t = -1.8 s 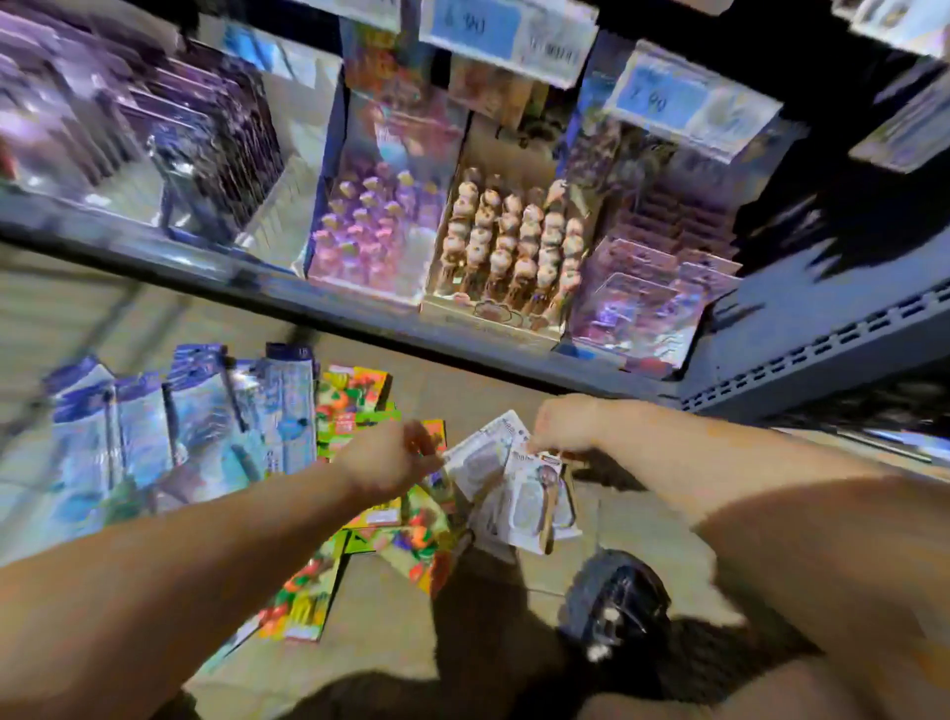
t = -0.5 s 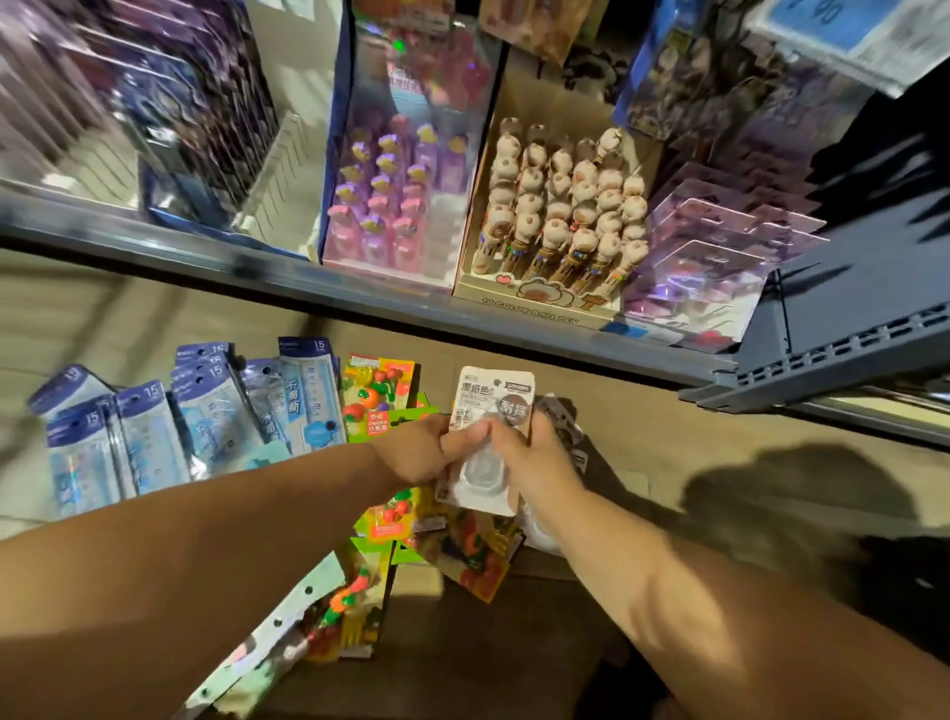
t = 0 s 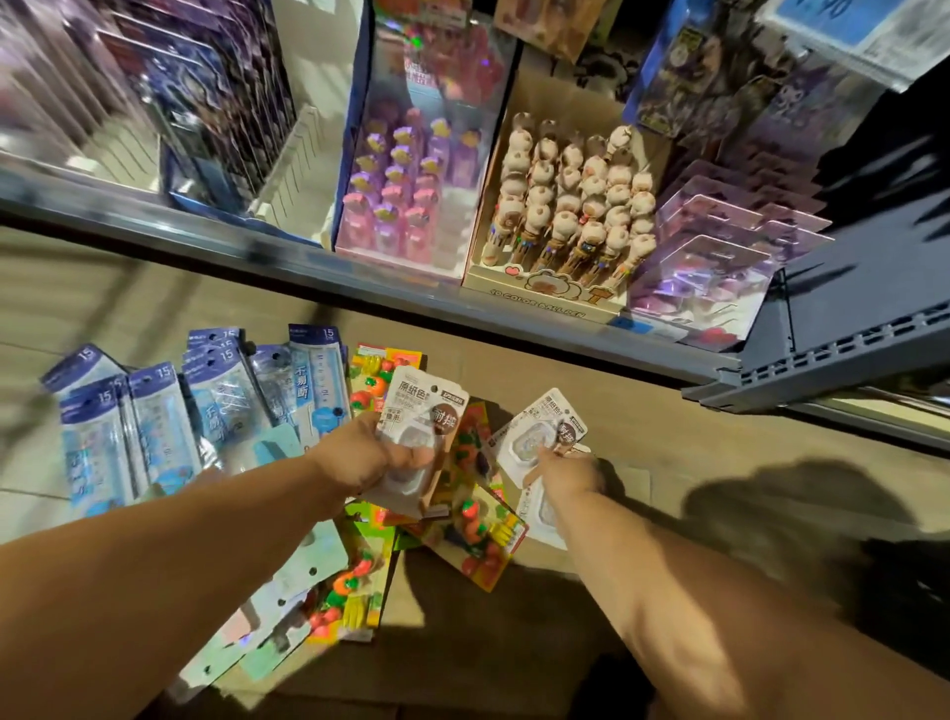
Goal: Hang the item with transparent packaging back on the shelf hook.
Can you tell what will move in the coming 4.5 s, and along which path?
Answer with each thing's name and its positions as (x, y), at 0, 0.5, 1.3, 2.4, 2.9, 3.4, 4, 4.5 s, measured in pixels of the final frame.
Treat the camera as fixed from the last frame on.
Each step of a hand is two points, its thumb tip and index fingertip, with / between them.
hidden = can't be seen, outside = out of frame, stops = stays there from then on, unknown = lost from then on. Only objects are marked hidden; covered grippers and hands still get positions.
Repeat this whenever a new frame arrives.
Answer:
white correction tape blister pack: (537, 438) (536, 431) (565, 468) (533, 366) (565, 64) hidden hidden hidden
white correction tape blister pack: (540, 517) (540, 517) (537, 490) (504, 390) (477, 211) outside outside hidden
white correction tape blister pack: (417, 439) (383, 440) (392, 432) (399, 387) (383, 196) hidden hidden hidden
left hand: (428, 464)/(414, 431) (392, 474)/(387, 439) (389, 460)/(383, 429) (423, 395)/(404, 378) (402, 181)/(425, 197) unknown
right hand: (538, 446)/(554, 465) (492, 417)/(548, 455) (537, 480)/(578, 495) (500, 387)/(559, 352) (492, 142)/(583, 98) unknown

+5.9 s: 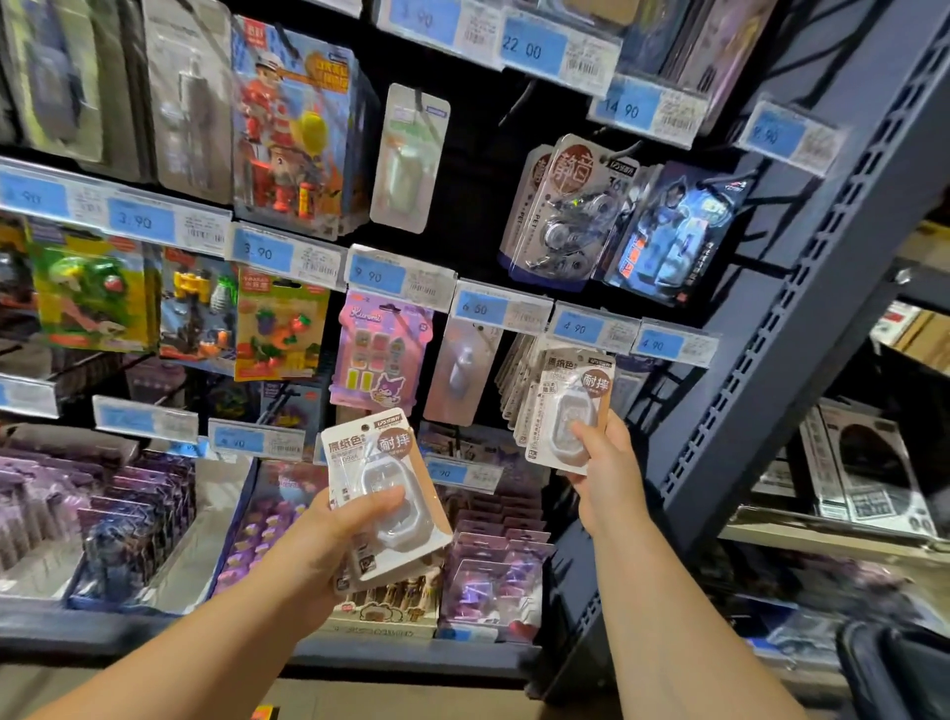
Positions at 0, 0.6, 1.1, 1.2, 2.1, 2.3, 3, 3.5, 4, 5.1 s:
white correction tape blister pack: (570, 410) (572, 398) (563, 391) (560, 390) (530, 388) (530, 388) (530, 388) hidden hidden hidden
white correction tape blister pack: (384, 490) (393, 476) (406, 476) (406, 478) (335, 470) (349, 461) (566, 413) (565, 399) (560, 395) (544, 376)
white correction tape blister pack: (383, 572) (391, 552) (407, 549) (407, 551) (315, 483) (296, 469) (373, 490) (371, 489) (373, 489) (422, 439)
left hand: (406, 501)/(413, 475) (402, 502)/(404, 475) (414, 502)/(408, 481) (415, 503)/(409, 482) (388, 459)/(386, 451) (360, 436)/(353, 455) (388, 483)/(394, 481) (385, 484)/(383, 476) (385, 485)/(379, 473) (381, 466)/(371, 444)
right hand: (570, 423)/(578, 397) (570, 412)/(581, 386) (567, 402)/(589, 406) (558, 400)/(577, 412) (375, 467)/(375, 482) (380, 476)/(374, 469) (567, 436)/(570, 417) (566, 416)/(566, 400) (562, 408)/(585, 421) (445, 456)/(433, 446)

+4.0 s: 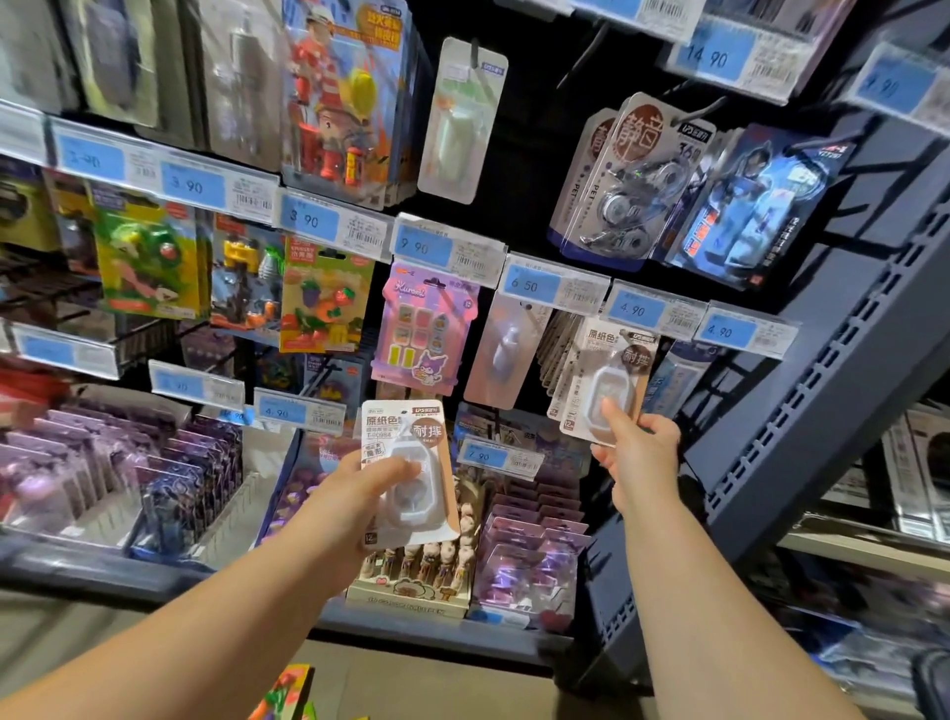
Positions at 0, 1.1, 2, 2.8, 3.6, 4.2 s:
white correction tape blister pack: (609, 383) (602, 359) (602, 359) hidden hidden hidden
white correction tape blister pack: (408, 472) (461, 421) (622, 392) (603, 377) (611, 365) (611, 365)
white correction tape blister pack: hidden (404, 448) (405, 456) (403, 459) (444, 446) (604, 406)
left hand: (420, 467)/(413, 454) (416, 448)/(406, 425) (416, 461)/(415, 446) (419, 463)/(410, 442) (449, 452)/(451, 431) (617, 415)/(582, 406)
right hand: (608, 397)/(631, 412) (482, 441)/(470, 430) (630, 403)/(634, 386) (607, 393)/(620, 397) (446, 476)/(448, 447) (610, 424)/(610, 408)

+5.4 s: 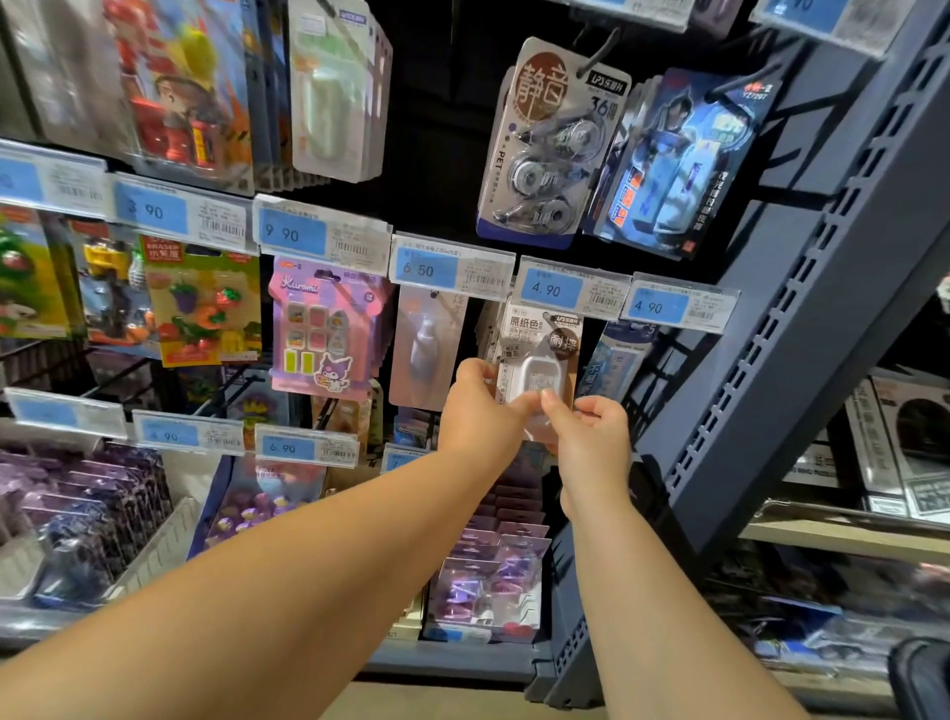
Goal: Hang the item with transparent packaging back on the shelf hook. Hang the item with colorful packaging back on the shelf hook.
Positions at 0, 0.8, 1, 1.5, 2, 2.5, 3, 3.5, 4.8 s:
left hand: (539, 384)/(497, 366) (430, 452)/(415, 445) (276, 586)/(254, 584) outside outside outside outside outside outside
right hand: (545, 387)/(571, 397) (474, 397)/(487, 430) (280, 525)/(311, 548) outside outside outside outside outside outside

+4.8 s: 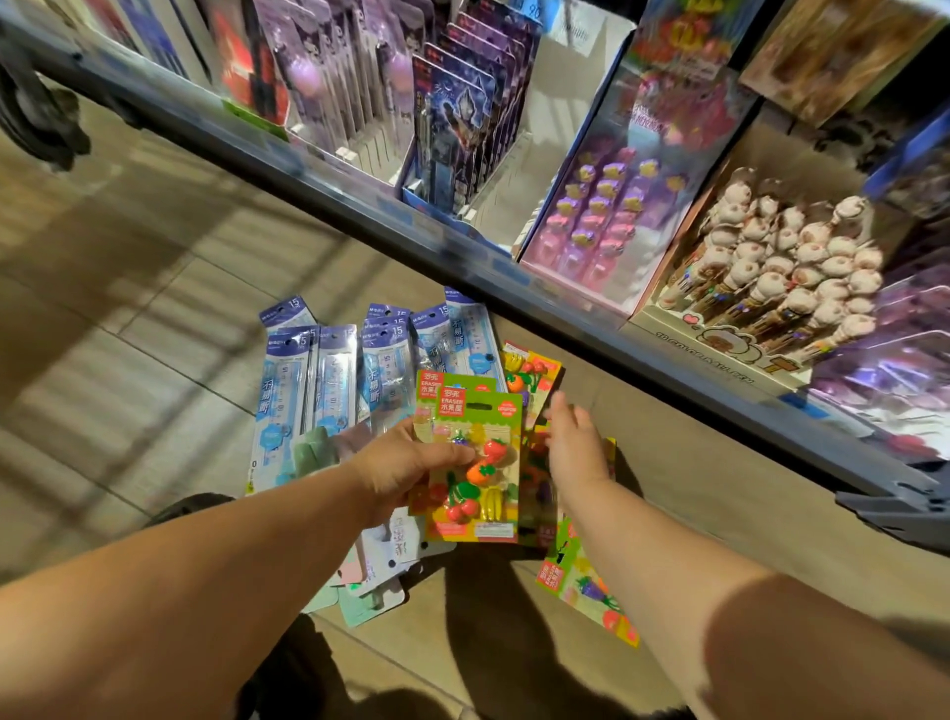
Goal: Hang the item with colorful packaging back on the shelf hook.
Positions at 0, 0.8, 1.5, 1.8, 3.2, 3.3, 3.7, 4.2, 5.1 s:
colorful fruit eraser pack: (427, 430) (400, 417) (431, 382) (450, 246) outside outside outside outside outside
colorful fruit eraser pack: (475, 466) (442, 453) (481, 420) (528, 290) hidden outside outside hidden hidden
colorful fruit eraser pack: (540, 482) (544, 481) (627, 411) (793, 251) hidden hidden hidden hidden hidden
left hand: (481, 461)/(474, 444) (445, 447)/(440, 428) (490, 411)/(464, 382) (537, 277)/(508, 263) outside outside outside unknown
right hand: (546, 389)/(540, 409) (524, 473)/(567, 450) (616, 377)/(601, 366) (736, 255)/(705, 203) unknown

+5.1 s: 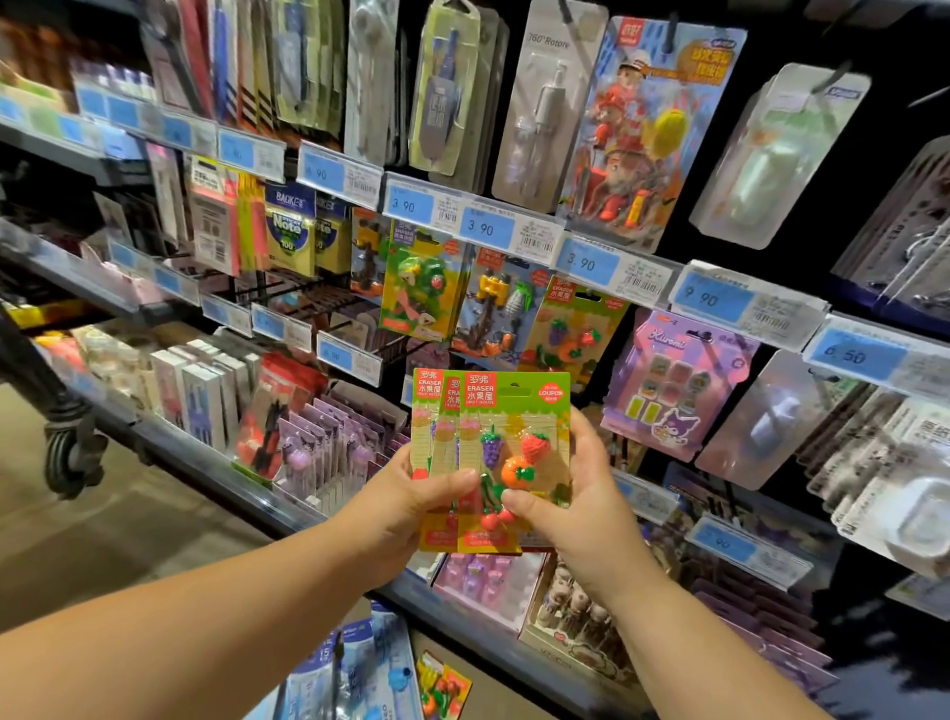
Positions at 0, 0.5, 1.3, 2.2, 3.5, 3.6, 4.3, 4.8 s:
colorful fruit eraser pack: (426, 445) (419, 440) (374, 422) (365, 413) (384, 407) (391, 412) (404, 425) (416, 423)
colorful fruit eraser pack: (454, 453) (444, 447) (430, 438) (424, 430) (451, 419) (469, 409) (571, 351) (576, 339)
colorful fruit eraser pack: (514, 457) (501, 448) (534, 395) (563, 351) (559, 334) (559, 334) hidden hidden
left hand: (483, 484)/(482, 447) (476, 470)/(472, 441) (430, 432)/(430, 427) (423, 424)/(427, 418) (438, 425)/(443, 416) (431, 421)/(432, 416) (418, 422)/(418, 413) (425, 411)/(426, 411)
right hand: (502, 499)/(548, 403) (502, 482)/(526, 441) (536, 413)/(565, 385) (569, 371)/(596, 350) (458, 448)/(467, 415) (471, 435)/(481, 403) (570, 369)/(583, 349) (560, 374)/(614, 371)

